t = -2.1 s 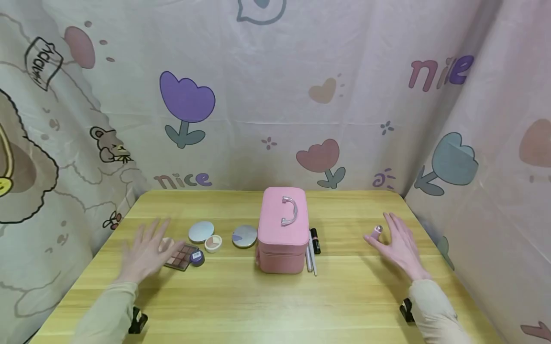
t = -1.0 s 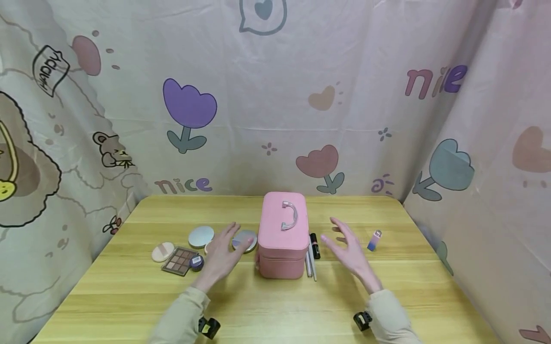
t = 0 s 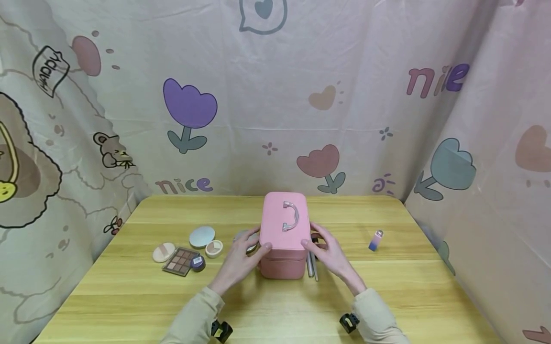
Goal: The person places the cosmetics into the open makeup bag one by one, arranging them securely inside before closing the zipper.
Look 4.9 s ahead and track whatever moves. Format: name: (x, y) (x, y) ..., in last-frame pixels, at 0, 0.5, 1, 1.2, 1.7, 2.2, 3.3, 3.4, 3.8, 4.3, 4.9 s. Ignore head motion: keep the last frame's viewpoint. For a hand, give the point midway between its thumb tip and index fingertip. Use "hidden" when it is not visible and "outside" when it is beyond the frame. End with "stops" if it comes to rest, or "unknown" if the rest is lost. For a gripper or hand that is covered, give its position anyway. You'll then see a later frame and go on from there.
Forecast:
pink makeup bag: (284, 235) (286, 234) (289, 232) (291, 231) (292, 231) (294, 232) (303, 236) stops
left hand: (262, 240) (263, 236) (271, 228) (276, 226) (280, 223) (272, 224) (259, 236) (258, 236) (258, 239) (256, 239) (209, 247)
right hand: (301, 233) (305, 233) (311, 229) (302, 234) (303, 234) (309, 233) (342, 214) (344, 214) (345, 215) stops

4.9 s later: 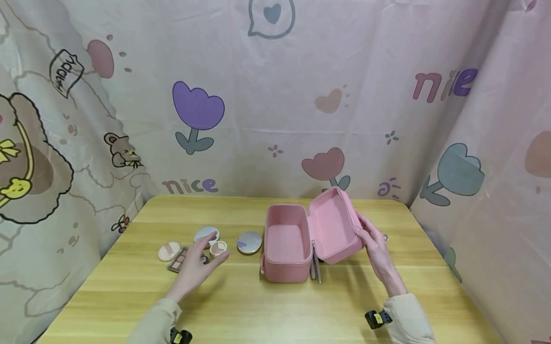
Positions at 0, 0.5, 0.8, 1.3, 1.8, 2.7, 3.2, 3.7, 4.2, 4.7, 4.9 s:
eyeshadow palette: (179, 261) (179, 261) (179, 261) (185, 261) (186, 261) (183, 259) (188, 248) (202, 238) (220, 230) (241, 222) (250, 219)
left hand: (213, 246) (178, 260) (170, 269) (171, 271) (173, 271) (170, 265) (183, 256) (191, 246) (207, 236) (229, 227) (237, 224)

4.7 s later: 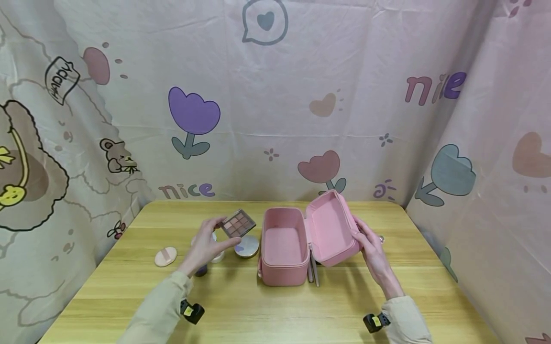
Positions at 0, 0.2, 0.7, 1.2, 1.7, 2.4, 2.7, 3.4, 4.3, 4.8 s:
eyeshadow palette: (238, 225) (246, 222) (264, 219) (280, 217) (287, 219) (290, 221) (280, 242) stops
left hand: (225, 231) (233, 227) (253, 223) (270, 221) (276, 221) (280, 222) (280, 220) (265, 215) (244, 241) (244, 249)

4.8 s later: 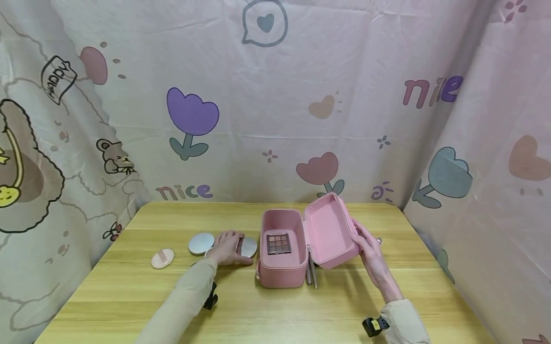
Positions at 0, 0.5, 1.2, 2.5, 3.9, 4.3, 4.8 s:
round silver mirrored compact: (246, 247) (247, 246) (246, 232) (264, 209) (286, 220) (286, 222) (282, 240)
left hand: (242, 251) (243, 248) (241, 234) (260, 212) (283, 223) (283, 225) (275, 222)

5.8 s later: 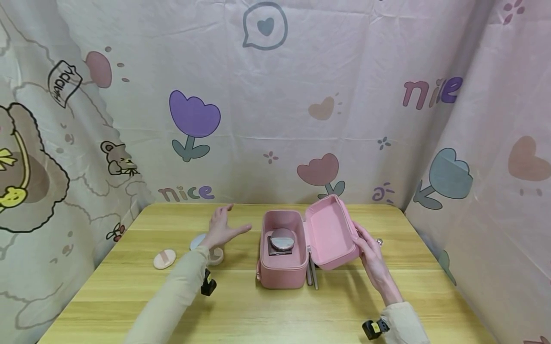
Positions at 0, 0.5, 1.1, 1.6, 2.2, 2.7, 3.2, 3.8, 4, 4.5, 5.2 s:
round pale blue compact: (198, 242) (198, 242) (198, 242) (198, 242) (207, 239) (207, 240) (203, 234) (208, 224) (214, 222) (226, 218) (245, 214)
left hand: (234, 216) (206, 219) (188, 229) (199, 240) (198, 244) (197, 244) (195, 237) (201, 225) (207, 224) (221, 219) (241, 215)

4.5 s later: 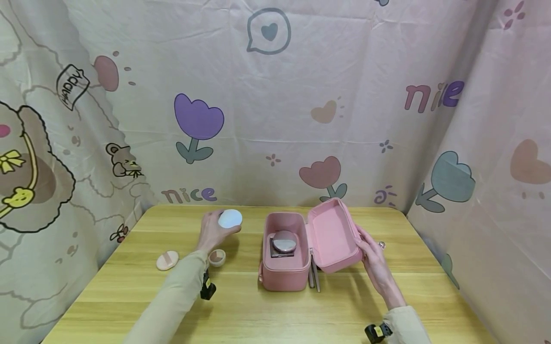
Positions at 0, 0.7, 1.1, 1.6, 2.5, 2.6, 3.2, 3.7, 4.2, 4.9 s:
round pale blue compact: (230, 219) (248, 216) (263, 216) (279, 221) (286, 227) (286, 227) (285, 238) stops
left hand: (224, 220) (243, 217) (259, 217) (275, 222) (282, 228) (282, 229) (281, 226) (273, 223) (259, 224) (232, 238)

